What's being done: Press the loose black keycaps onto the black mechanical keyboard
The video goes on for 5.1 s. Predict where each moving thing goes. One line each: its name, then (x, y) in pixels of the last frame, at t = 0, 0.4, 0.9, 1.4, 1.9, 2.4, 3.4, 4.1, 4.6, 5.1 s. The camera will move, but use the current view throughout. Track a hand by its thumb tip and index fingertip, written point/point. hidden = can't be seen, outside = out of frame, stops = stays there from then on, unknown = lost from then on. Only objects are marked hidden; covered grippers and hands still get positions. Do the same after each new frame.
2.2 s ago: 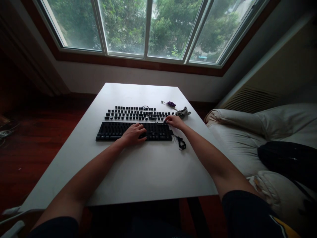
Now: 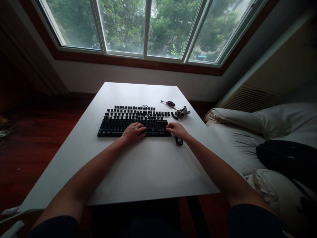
black wire keycap puller: (171, 131) (171, 131) (171, 131) (171, 131) (171, 131) (171, 131) (172, 129) (187, 123) stops
right hand: (167, 129)/(167, 129) (167, 129)/(166, 129) (165, 127)/(171, 132) (165, 127)/(171, 132) (176, 119)/(176, 117) (176, 123)/(175, 120) (172, 127)/(173, 129) (190, 120)/(190, 120) (180, 115)/(177, 115) (176, 117)/(176, 116)

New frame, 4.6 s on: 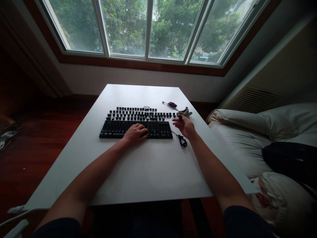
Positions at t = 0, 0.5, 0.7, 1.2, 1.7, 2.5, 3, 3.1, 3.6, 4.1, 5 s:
long black keycap: (180, 118) (177, 120) (175, 120) (173, 123) (171, 126) stops
right hand: (182, 115)/(179, 116) (178, 118)/(177, 117) (177, 119)/(176, 117) (173, 127)/(172, 121) (171, 129)/(170, 125) stops

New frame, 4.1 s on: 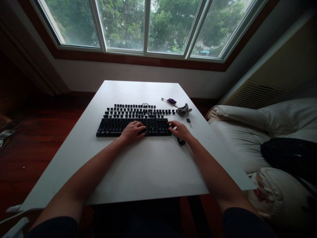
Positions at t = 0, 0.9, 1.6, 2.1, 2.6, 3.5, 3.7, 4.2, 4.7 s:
right hand: (170, 129)/(167, 123) (170, 129)/(166, 124) (171, 125)/(168, 124) (170, 127)/(168, 123) (170, 129)/(166, 124) (172, 127)/(168, 124) (173, 127)/(169, 127) (170, 123)/(170, 123) (165, 116)/(164, 115)

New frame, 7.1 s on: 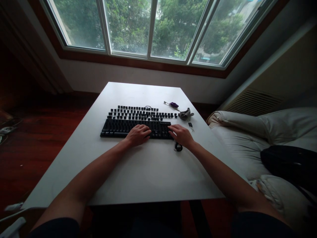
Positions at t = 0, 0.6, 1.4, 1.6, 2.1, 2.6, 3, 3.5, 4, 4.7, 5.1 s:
small black keycap: (161, 119) (161, 119) (161, 119) (163, 119) (166, 117) (169, 127) (171, 129) (171, 128) (170, 129) hidden hidden
left hand: (149, 136)/(151, 133) (155, 133)/(154, 133) (162, 118)/(165, 119) (163, 119)/(166, 119) (166, 118)/(166, 118) (169, 128)/(170, 129) (172, 129)/(171, 129) (171, 129)/(170, 130) (169, 130)/(170, 129) (160, 119)/(161, 118) (162, 118)/(162, 118)
right hand: (170, 132)/(167, 128) (171, 136)/(167, 132) (173, 136)/(169, 131) (180, 133)/(175, 129) (185, 130)/(180, 129) (184, 131)/(179, 130) (180, 133)/(176, 132) (177, 135)/(175, 130) stops

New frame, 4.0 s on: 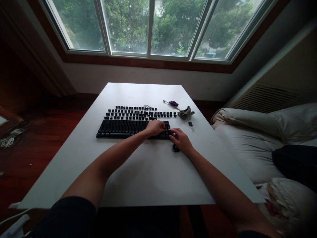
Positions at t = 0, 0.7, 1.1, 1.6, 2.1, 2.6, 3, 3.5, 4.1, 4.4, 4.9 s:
small black keycap: (155, 118) (155, 118) (155, 118) (158, 117) (162, 126) (162, 127) (162, 128) stops
left hand: (164, 130)/(164, 129) (155, 119)/(156, 117) (156, 117)/(157, 118) (160, 117)/(161, 117) (161, 128)/(162, 128) (161, 129)/(162, 129) (161, 130)/(161, 128) (161, 130)/(161, 121) (162, 129)/(161, 120) (162, 130)/(162, 121) (151, 116)/(153, 115)

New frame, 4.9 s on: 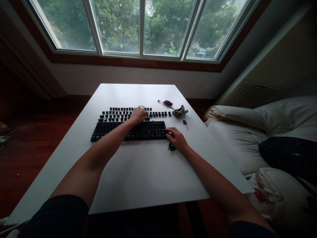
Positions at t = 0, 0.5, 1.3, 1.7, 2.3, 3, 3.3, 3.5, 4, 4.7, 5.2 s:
small black keycap: (147, 119) (148, 119) (142, 121) (141, 127) (141, 128) (141, 130) (141, 130) hidden hidden hidden hidden
small black keycap: hidden hidden hidden hidden hidden hidden (141, 119) (141, 119) (141, 119) (139, 116) (133, 119)
left hand: (146, 117)/(148, 116) (149, 119)/(150, 118) (141, 124)/(143, 123) (140, 128)/(142, 128) (141, 130)/(142, 130) (140, 131)/(140, 130) (140, 131)/(141, 130) (138, 135)/(140, 130) (92, 123)/(95, 121) (97, 123)/(96, 123) (96, 123)/(96, 122)
right hand: (167, 135)/(165, 130) (168, 135)/(165, 130) (167, 135)/(165, 131) (168, 135)/(165, 131) (167, 135)/(165, 131) (167, 135)/(164, 131) (167, 135)/(164, 131) (168, 133)/(165, 131) (146, 124)/(143, 123) (140, 119)/(138, 118) (133, 120)/(132, 118)

